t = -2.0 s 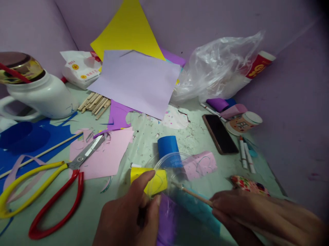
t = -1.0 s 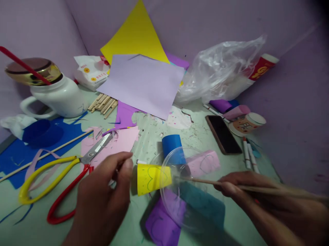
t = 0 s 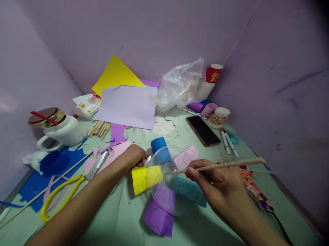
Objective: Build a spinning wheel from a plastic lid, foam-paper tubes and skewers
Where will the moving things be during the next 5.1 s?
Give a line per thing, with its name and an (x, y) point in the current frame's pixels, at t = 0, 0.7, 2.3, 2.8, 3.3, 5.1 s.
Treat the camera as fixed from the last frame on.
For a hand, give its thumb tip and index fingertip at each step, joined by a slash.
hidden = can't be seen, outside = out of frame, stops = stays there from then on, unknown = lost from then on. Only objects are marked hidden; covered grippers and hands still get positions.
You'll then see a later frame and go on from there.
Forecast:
clear plastic lid: (172, 178) (213, 182) (167, 148) (163, 156) (165, 141) hidden
wheel of five colored foam-paper tubes on a plastic lid: (168, 179) (182, 180) (151, 146) (150, 153) (147, 146) hidden
wooden skewer: (211, 167) (228, 162) (188, 134) (186, 142) (179, 128) hidden
right hand: (191, 170)/(188, 177) (224, 161)/(213, 161) (176, 133)/(170, 135) (172, 143)/(167, 141) (208, 114)/(187, 118) unknown

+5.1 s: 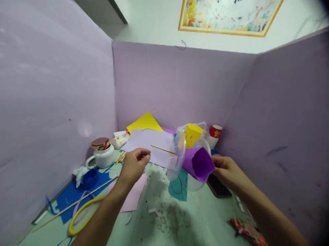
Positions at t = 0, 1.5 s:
left hand: (149, 155)/(149, 151) (181, 200)/(186, 194)

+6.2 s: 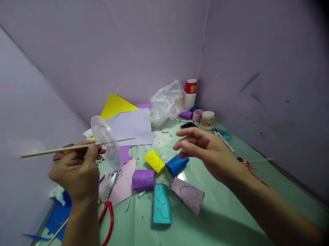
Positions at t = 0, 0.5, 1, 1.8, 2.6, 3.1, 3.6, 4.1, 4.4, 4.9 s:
clear plastic lid: hidden (116, 159) (140, 154) (156, 133) (168, 178) (169, 182) stops
wooden skewer: hidden (136, 152) (130, 149) (124, 147) (124, 158) stops
right hand: (178, 143)/(176, 137) (162, 131)/(160, 129) (155, 151)/(149, 147) (165, 131)/(162, 128) (185, 159)/(181, 153) (183, 166)/(179, 159) (183, 166)/(179, 163) stops

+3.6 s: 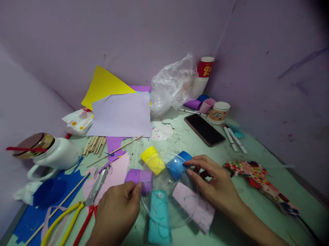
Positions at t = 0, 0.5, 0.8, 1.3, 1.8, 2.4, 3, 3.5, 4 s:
left hand: (142, 186)/(135, 203) (142, 186)/(135, 204) (142, 185)/(137, 202) (141, 186)/(135, 203) (140, 184)/(135, 203) (141, 184)/(134, 204) (138, 181)/(127, 205) (107, 171)/(108, 183) unknown
right hand: (189, 171)/(184, 166) (189, 171)/(184, 166) (189, 170)/(184, 165) (189, 171)/(184, 165) (189, 171)/(184, 165) (189, 170)/(184, 165) (192, 168)/(187, 166) (205, 161)/(203, 160) (204, 157)/(206, 157)

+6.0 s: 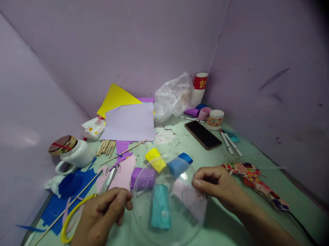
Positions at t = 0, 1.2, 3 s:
clear plastic lid: (169, 201) (167, 182) (130, 165)
floral patterned hot glue gun: (250, 176) (250, 176) (247, 159)
right hand: (190, 185)/(193, 191) (185, 168)/(186, 166) (249, 179)/(246, 185)

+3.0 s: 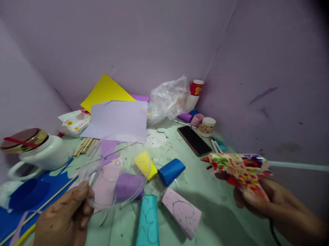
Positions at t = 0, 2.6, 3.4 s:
clear plastic lid: (116, 171) (101, 177) hidden
floral patterned hot glue gun: (241, 171) (165, 157) (192, 162)
left hand: (92, 185)/(87, 191) (78, 184)/(77, 189) unknown
right hand: (243, 192)/(237, 197) (166, 168)/(163, 166) (192, 174)/(187, 168)

